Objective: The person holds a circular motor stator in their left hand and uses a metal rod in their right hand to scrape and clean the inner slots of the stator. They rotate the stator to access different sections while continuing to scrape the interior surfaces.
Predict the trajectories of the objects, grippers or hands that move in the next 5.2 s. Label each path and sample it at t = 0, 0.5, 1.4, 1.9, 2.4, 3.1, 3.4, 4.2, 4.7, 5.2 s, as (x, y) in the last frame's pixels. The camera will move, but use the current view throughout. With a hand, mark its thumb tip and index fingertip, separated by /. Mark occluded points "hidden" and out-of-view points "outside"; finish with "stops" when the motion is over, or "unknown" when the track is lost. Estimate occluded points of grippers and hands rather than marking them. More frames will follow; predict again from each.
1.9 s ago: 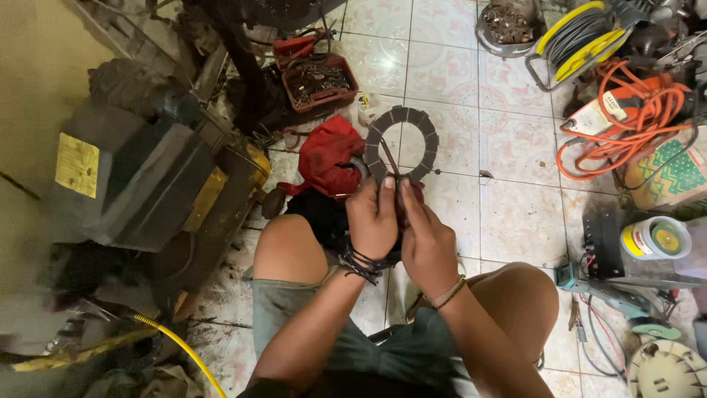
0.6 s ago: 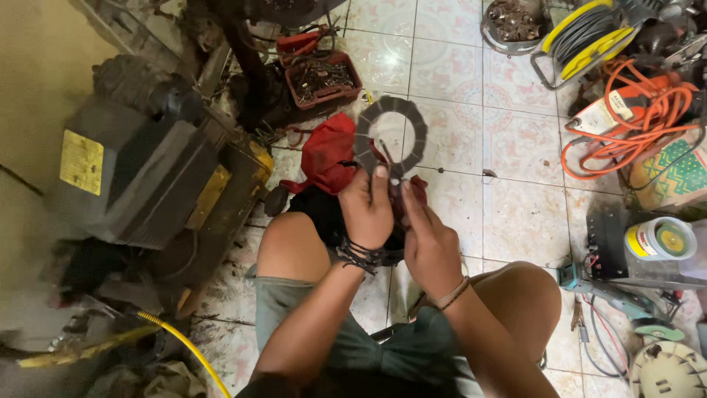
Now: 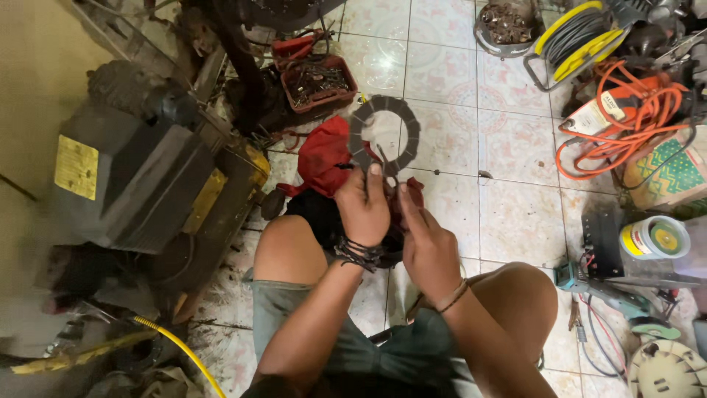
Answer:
dark gray segmented ring (stator): (383, 135) (388, 135) (400, 146) (395, 151) (379, 142) (379, 141) (389, 147) (390, 149) (367, 138) (377, 142)
thin metal hacksaw blade: (400, 187) (400, 183) (406, 182) (401, 184) (396, 189) (395, 187) (399, 186) (420, 187) (394, 194) (394, 192)
left hand: (371, 168)/(377, 186) (375, 165)/(380, 184) (385, 174)/(389, 193) (382, 179)/(387, 195) (369, 171)/(375, 186) (369, 169)/(376, 187) (376, 173)/(382, 191) (363, 177)/(378, 196) (354, 172)/(374, 193) (362, 173)/(374, 195)
right hand: (414, 226)/(398, 185) (416, 226)/(400, 185) (418, 221)/(402, 177) (415, 222)/(398, 180) (411, 226)/(393, 184) (413, 226)/(394, 185) (413, 223)/(394, 182) (432, 221)/(425, 188) (412, 229)/(395, 193) (410, 225)/(391, 184)

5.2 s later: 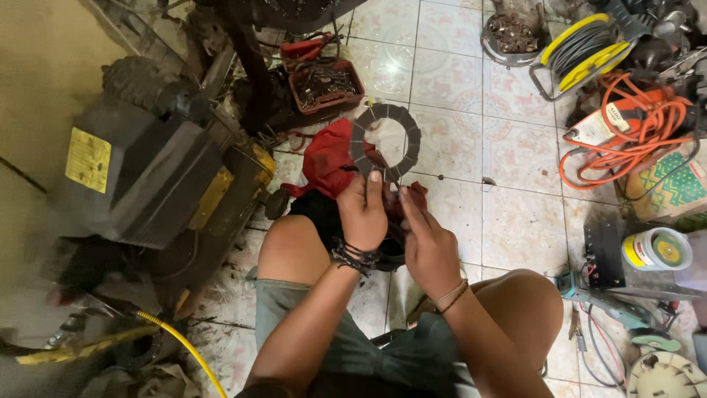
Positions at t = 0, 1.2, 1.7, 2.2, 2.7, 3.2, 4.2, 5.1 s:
dark gray segmented ring (stator): (384, 142) (401, 145) (402, 151) (400, 155) (346, 125) (388, 140) (369, 131) (342, 115)
thin metal hacksaw blade: (401, 191) (407, 178) (407, 180) (405, 182) (400, 199) (406, 183) (395, 191) (396, 197)
left hand: (369, 172)/(380, 194) (386, 175)/(391, 191) (388, 176)/(391, 190) (386, 181)/(388, 196) (331, 155)/(346, 176) (363, 171)/(375, 189) (359, 163)/(373, 184) (331, 152)/(345, 168)

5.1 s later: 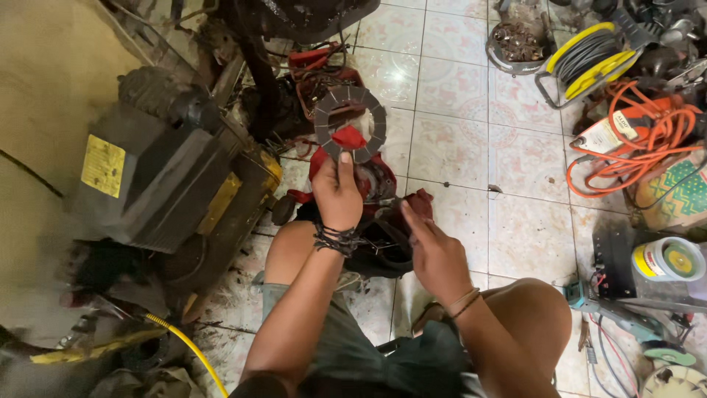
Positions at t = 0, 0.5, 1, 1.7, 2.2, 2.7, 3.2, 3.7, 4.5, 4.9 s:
dark gray segmented ring (stator): (350, 124) (393, 145) (387, 144) (401, 145) (423, 132) (418, 124) (399, 121) (397, 116) stops
thin metal hacksaw blade: (402, 205) (434, 195) (399, 198) (459, 191) (455, 166) (448, 157) (435, 143) (430, 143) (426, 144) (423, 144)
left hand: (339, 159)/(353, 175) (372, 176)/(384, 193) (372, 173)/(382, 197) (405, 178)/(411, 201) (421, 162)/(420, 184) (427, 162)/(423, 142) (413, 152)/(408, 142) stops
right hand: (420, 240)/(401, 203) (438, 221)/(435, 187) (417, 229)/(397, 196) (453, 189)/(489, 158) (450, 156)/(446, 154) (442, 145)/(436, 147) (436, 135)/(425, 136) (437, 144)/(423, 141) (428, 145)/(418, 139) (426, 146)/(417, 139)

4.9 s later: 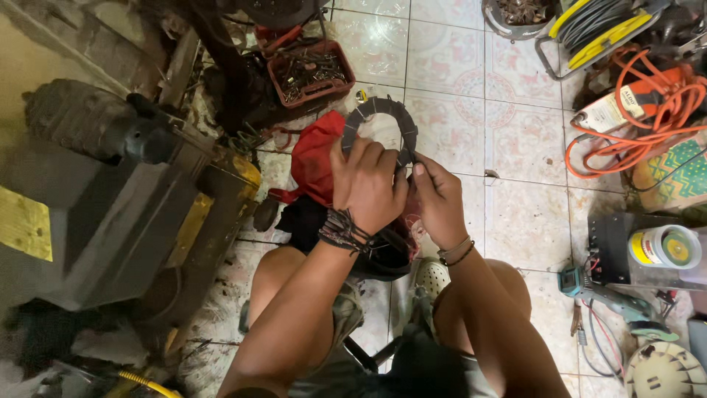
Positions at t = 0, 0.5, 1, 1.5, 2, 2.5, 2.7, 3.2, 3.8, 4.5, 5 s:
dark gray segmented ring (stator): (379, 133) (376, 137) (375, 138) (368, 132) (359, 128) stops
left hand: (404, 169)/(395, 158) (402, 163)/(393, 160) (398, 166)/(390, 169) (392, 162)/(384, 156) (385, 157)/(379, 155) (383, 155)/(376, 154) (384, 154)/(377, 153) (379, 151)/(380, 150) (386, 157)/(378, 148) stops
right hand: (420, 166)/(408, 154) (420, 168)/(408, 153) (417, 172)/(401, 171) (422, 181)/(415, 152) (420, 178)/(402, 149) stops

